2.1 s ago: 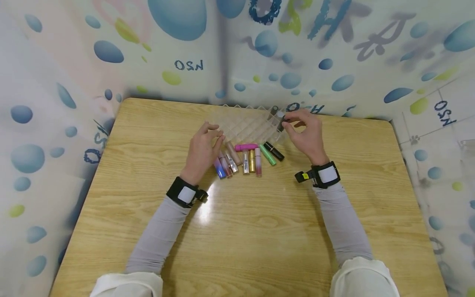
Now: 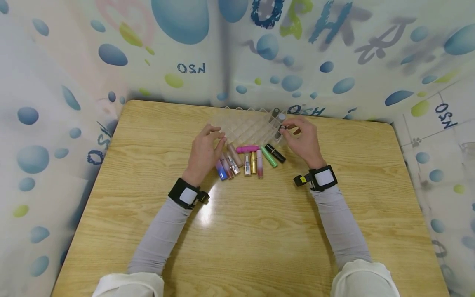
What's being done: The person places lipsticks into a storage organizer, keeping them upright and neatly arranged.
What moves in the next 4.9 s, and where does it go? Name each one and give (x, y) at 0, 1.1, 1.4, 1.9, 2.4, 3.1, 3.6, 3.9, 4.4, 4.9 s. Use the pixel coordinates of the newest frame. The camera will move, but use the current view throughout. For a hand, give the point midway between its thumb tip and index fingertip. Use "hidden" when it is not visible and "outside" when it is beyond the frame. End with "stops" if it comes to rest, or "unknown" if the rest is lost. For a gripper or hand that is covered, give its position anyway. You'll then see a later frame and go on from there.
black lipstick with gold band: (275, 153) (275, 153) (275, 153) (275, 152) (276, 153) (276, 154) (274, 155) (272, 155) (267, 158) (264, 161)
left hand: (221, 136) (223, 139) (225, 140) (235, 145) (240, 148) (243, 151) (244, 153) (247, 154) (251, 156) (251, 162)
right hand: (278, 127) (281, 147) (275, 153) (274, 156) (278, 158) (279, 158) (278, 157) (276, 158) (271, 161) (268, 162)

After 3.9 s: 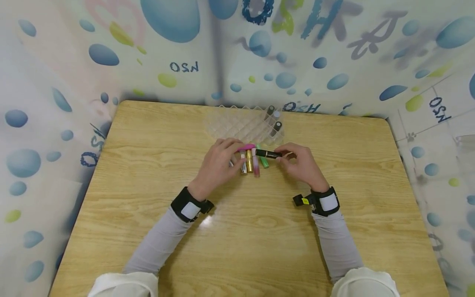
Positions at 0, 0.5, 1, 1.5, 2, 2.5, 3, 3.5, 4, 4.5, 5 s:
black lipstick with gold band: (267, 153) (262, 156) (259, 159) (259, 159) (258, 162) (257, 164) (256, 164) (257, 164) (260, 160) (263, 158) (271, 145)
left hand: (242, 153) (247, 154) (246, 161) (247, 160) (251, 162) (254, 163) (254, 165) (251, 165) (229, 145) (222, 143) (217, 139)
right hand: (272, 156) (266, 159) (263, 160) (262, 161) (258, 163) (251, 166) (251, 166) (252, 165) (255, 160) (261, 154) (271, 141)

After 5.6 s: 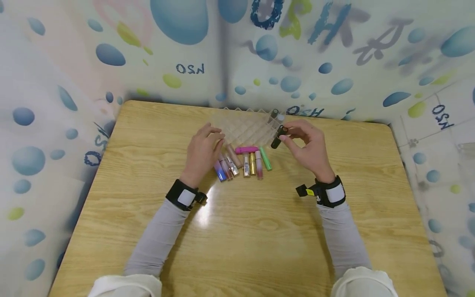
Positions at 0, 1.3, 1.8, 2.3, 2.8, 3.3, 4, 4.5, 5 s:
black lipstick with gold band: (279, 137) (270, 116) (267, 111) (266, 108) (263, 108) (263, 112) (260, 115) stops
right hand: (279, 133) (270, 111) (267, 105) (264, 102) (260, 102) (260, 106) (257, 112) stops

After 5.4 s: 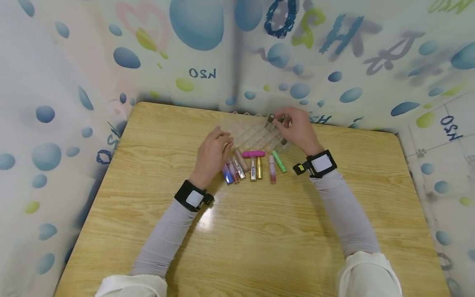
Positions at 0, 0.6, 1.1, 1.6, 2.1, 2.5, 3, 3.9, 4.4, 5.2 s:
left hand: (227, 142) (228, 142) (229, 143) (237, 146) (245, 153) (247, 156) (257, 160) (255, 163) (253, 164) (259, 171)
right hand: (271, 120) (273, 141) (272, 157) (268, 168) (268, 172) (270, 171) (268, 168) (272, 165) (273, 165) (270, 167)

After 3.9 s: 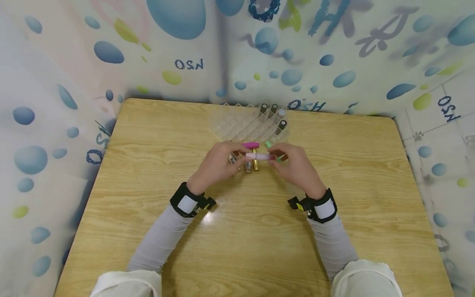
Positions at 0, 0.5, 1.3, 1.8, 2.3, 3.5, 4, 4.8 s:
left hand: (247, 156) (245, 157) (252, 164) (255, 169) (256, 168) (255, 163) (227, 138) (224, 140)
right hand: (264, 157) (266, 157) (262, 159) (259, 163) (258, 164) (256, 163) (257, 162) (259, 154)

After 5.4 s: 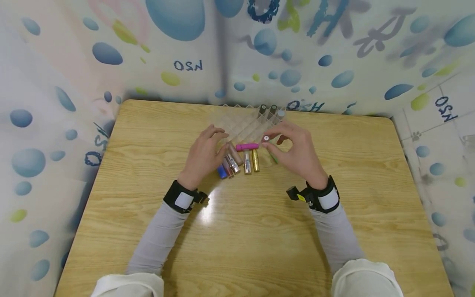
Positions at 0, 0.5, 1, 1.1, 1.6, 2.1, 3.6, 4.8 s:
pink and white lip gloss tube: (265, 139) (269, 121) (270, 114) (270, 113) (269, 111) (269, 110) (266, 117) (267, 117)
right hand: (259, 140) (266, 120) (268, 108) (267, 107) (268, 103) (269, 101) (264, 111) (266, 110)

